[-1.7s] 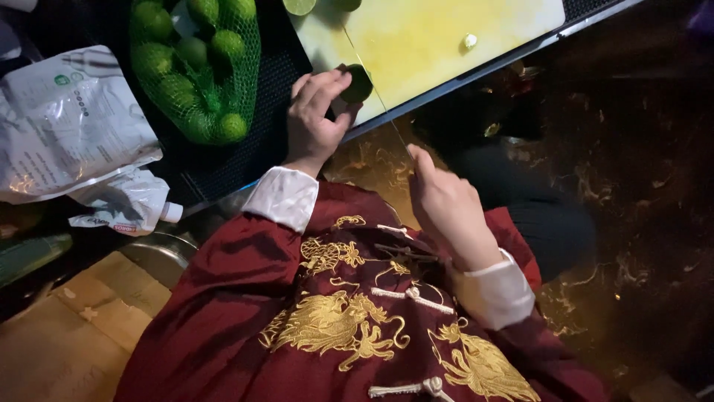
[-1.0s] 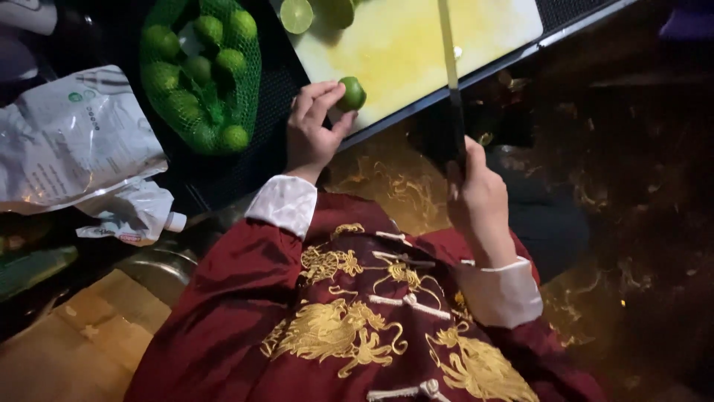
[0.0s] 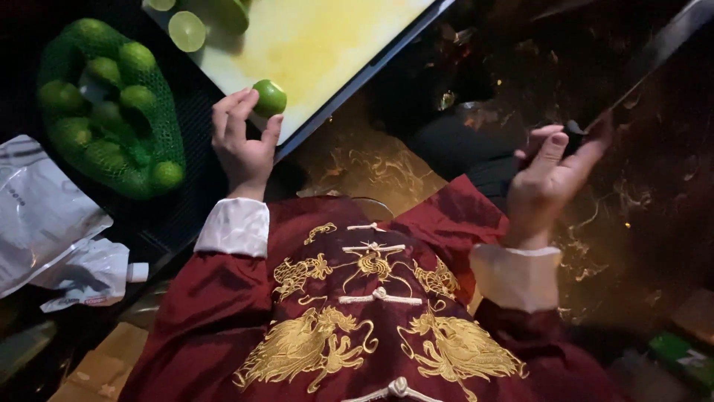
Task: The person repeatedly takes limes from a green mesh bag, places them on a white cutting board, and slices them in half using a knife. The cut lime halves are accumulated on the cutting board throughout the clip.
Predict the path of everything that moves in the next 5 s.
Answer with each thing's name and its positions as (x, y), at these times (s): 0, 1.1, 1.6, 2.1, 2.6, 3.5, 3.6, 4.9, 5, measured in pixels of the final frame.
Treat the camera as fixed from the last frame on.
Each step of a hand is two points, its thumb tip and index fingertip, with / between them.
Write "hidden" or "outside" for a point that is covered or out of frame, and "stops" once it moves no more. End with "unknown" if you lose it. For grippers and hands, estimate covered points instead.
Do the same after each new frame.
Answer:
long kitchen knife with black handle: (636, 80) (333, 144) (300, 138) (298, 136) (297, 107) (356, 95) (354, 95) (329, 111) (330, 109)
green lime: (268, 97) (264, 103) (261, 100) (261, 107) (238, 106) (220, 31) (198, 6) hidden hidden
green lime: (137, 99) (137, 99) (137, 99) (137, 99) (137, 99) (137, 99) (137, 100) (123, 104) (87, 113)
left hand: (280, 113)/(258, 95) (276, 121)/(261, 104) (266, 116)/(257, 113) (254, 118)/(245, 100) (254, 120)/(228, 93) (243, 44)/(200, 10) (223, 21)/outside (135, 120)/(98, 109) (106, 127)/(63, 116)
right hand: (557, 133)/(598, 117) (378, 215)/(368, 183) (366, 210)/(349, 177) (341, 198)/(329, 165) (342, 179)/(331, 144) (378, 179)/(376, 146) (377, 179)/(375, 146) (352, 211)/(354, 164) (359, 192)/(355, 160)

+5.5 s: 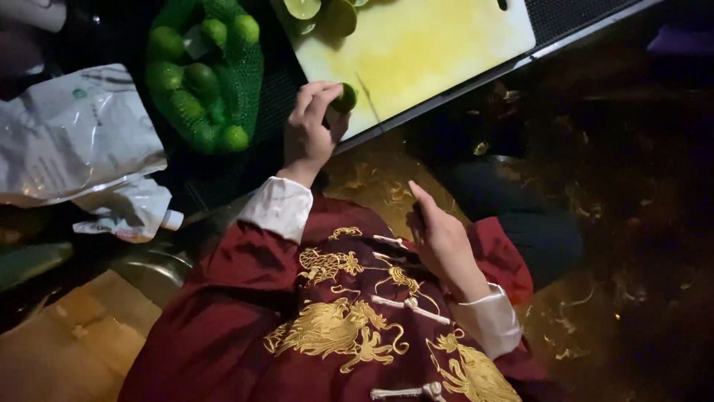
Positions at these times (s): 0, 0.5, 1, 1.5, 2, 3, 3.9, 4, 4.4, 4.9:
long kitchen knife with black handle: (390, 145) (378, 137) (385, 126) (371, 145) (357, 121) (463, 125) (447, 100) (426, 121) (389, 144) (494, 174)
green lime: (343, 97) (341, 96) (343, 99) (344, 96) (346, 97) (458, 12) outside stops
left hand: (348, 109)/(341, 88) (349, 110)/(341, 92) (349, 114)/(339, 93) (347, 110)/(341, 98) (344, 108)/(339, 92) (449, 33)/outside (310, 142)/(306, 120) (288, 144)/(284, 125) (254, 148)/(254, 133) (441, 264)/(445, 251)
right hand: (413, 218)/(412, 183) (410, 211)/(405, 176) (411, 204)/(410, 170) (407, 226)/(402, 193) (391, 191)/(385, 159) (456, 205)/(465, 176) (438, 202)/(451, 167) (427, 206)/(435, 173) (402, 228)/(408, 193) (450, 263)/(474, 250)

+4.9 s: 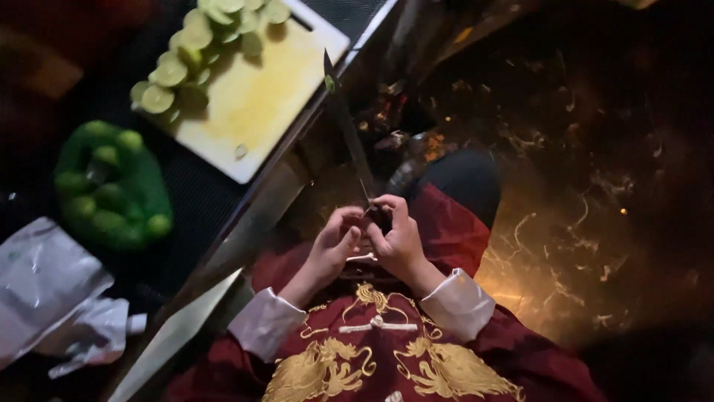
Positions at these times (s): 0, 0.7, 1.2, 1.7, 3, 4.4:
long kitchen knife with black handle: (351, 134) (453, 2) outside outside outside outside
left hand: (359, 226)/(363, 216) (487, 53)/(486, 60) outside outside outside outside
right hand: (365, 221)/(376, 199) (576, 22)/(577, 4) outside outside outside (497, 80)/(489, 86)

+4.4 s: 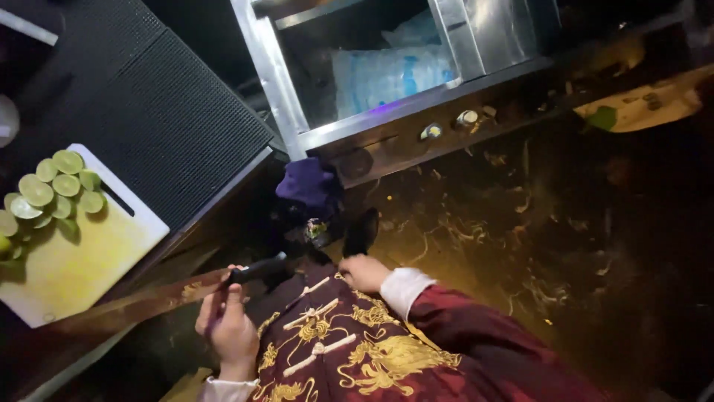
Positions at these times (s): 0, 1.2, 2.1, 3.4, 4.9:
long kitchen knife with black handle: (167, 296) (115, 286) (110, 305) hidden (132, 285)
green lime: hidden hidden outside (98, 274) (96, 267)
green mesh bag of limes: hidden (44, 287) (1, 263) outside outside
left hand: (237, 282)/(234, 275) (15, 312)/outside outside (99, 278)/(93, 263) (110, 273)/(100, 271)
right hand: (347, 274)/(343, 273) (128, 331)/(129, 328) (122, 339)/(134, 321) (289, 332)/(291, 329) (143, 346)/(150, 327)

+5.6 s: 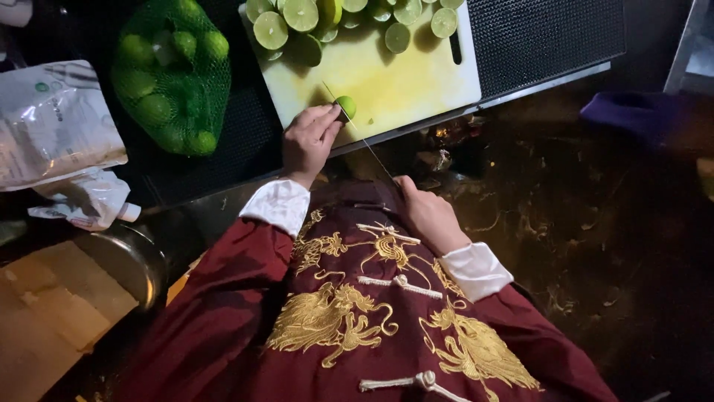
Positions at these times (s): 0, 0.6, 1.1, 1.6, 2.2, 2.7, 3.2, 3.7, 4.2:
long kitchen knife with black handle: (363, 140) (397, 140) (435, 156) (407, 150) (392, 117) (348, 110) (346, 122) (360, 125) (360, 126)
green lime: (344, 108) (339, 124) (361, 66) (394, 47) stops
green lime: (203, 143) (203, 143) (203, 143) (203, 143) (203, 143) (203, 143) (208, 141) (214, 138) (220, 135)
green mesh bag of limes: (172, 78) (172, 78) (172, 78) (172, 78) (172, 78) (172, 78) (195, 76) (247, 88) (236, 98)
left hand: (340, 121)/(341, 107) (352, 129)/(339, 95) (387, 68)/(382, 55) (335, 124)/(335, 109) (205, 117)/(201, 99) (221, 141)/(220, 140) (243, 123)/(237, 106) (267, 165)/(255, 151) (216, 151)/(191, 131)
right hand: (397, 210)/(401, 190) (416, 217)/(421, 194) (445, 223)/(447, 209) (429, 210)/(430, 187) (399, 182)/(409, 167) (363, 182)/(368, 163) (364, 195)/(370, 175) (381, 204)/(386, 178) (379, 201)/(386, 180)

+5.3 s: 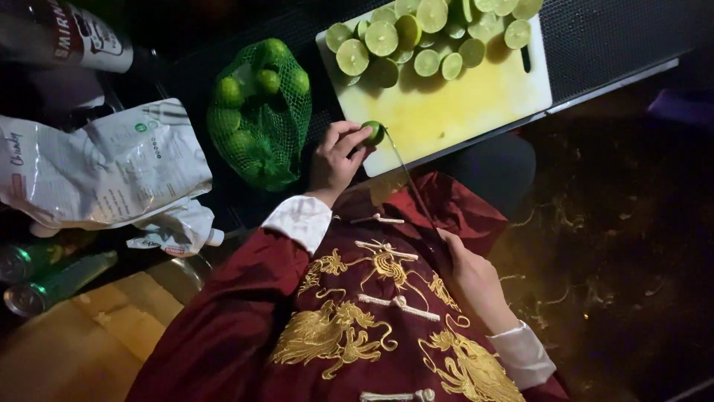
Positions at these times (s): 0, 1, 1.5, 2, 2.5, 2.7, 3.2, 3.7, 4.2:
long kitchen knife with black handle: (411, 184) (418, 166) (536, 179) (597, 189) (456, 176) (396, 171) (381, 154) (416, 153) (461, 149)
green lime: (371, 133) (375, 133) (374, 128) (372, 128) (374, 133) (374, 131) (374, 133) (371, 129) (407, 99)
left hand: (364, 143)/(372, 129) (375, 148)/(372, 130) (357, 137)/(368, 121) (358, 137)/(371, 122) (376, 145)/(371, 131) (375, 145)/(369, 133) (367, 145)/(368, 137) (393, 146)/(381, 110) (410, 114)/(404, 82)
right hand: (440, 256)/(441, 236) (428, 231)/(432, 214) (507, 231)/(522, 222) (543, 230)/(559, 227) (457, 237)/(464, 216) (429, 253)/(429, 226) (412, 221)/(412, 200) (425, 227)/(430, 207) (457, 228)/(463, 209)

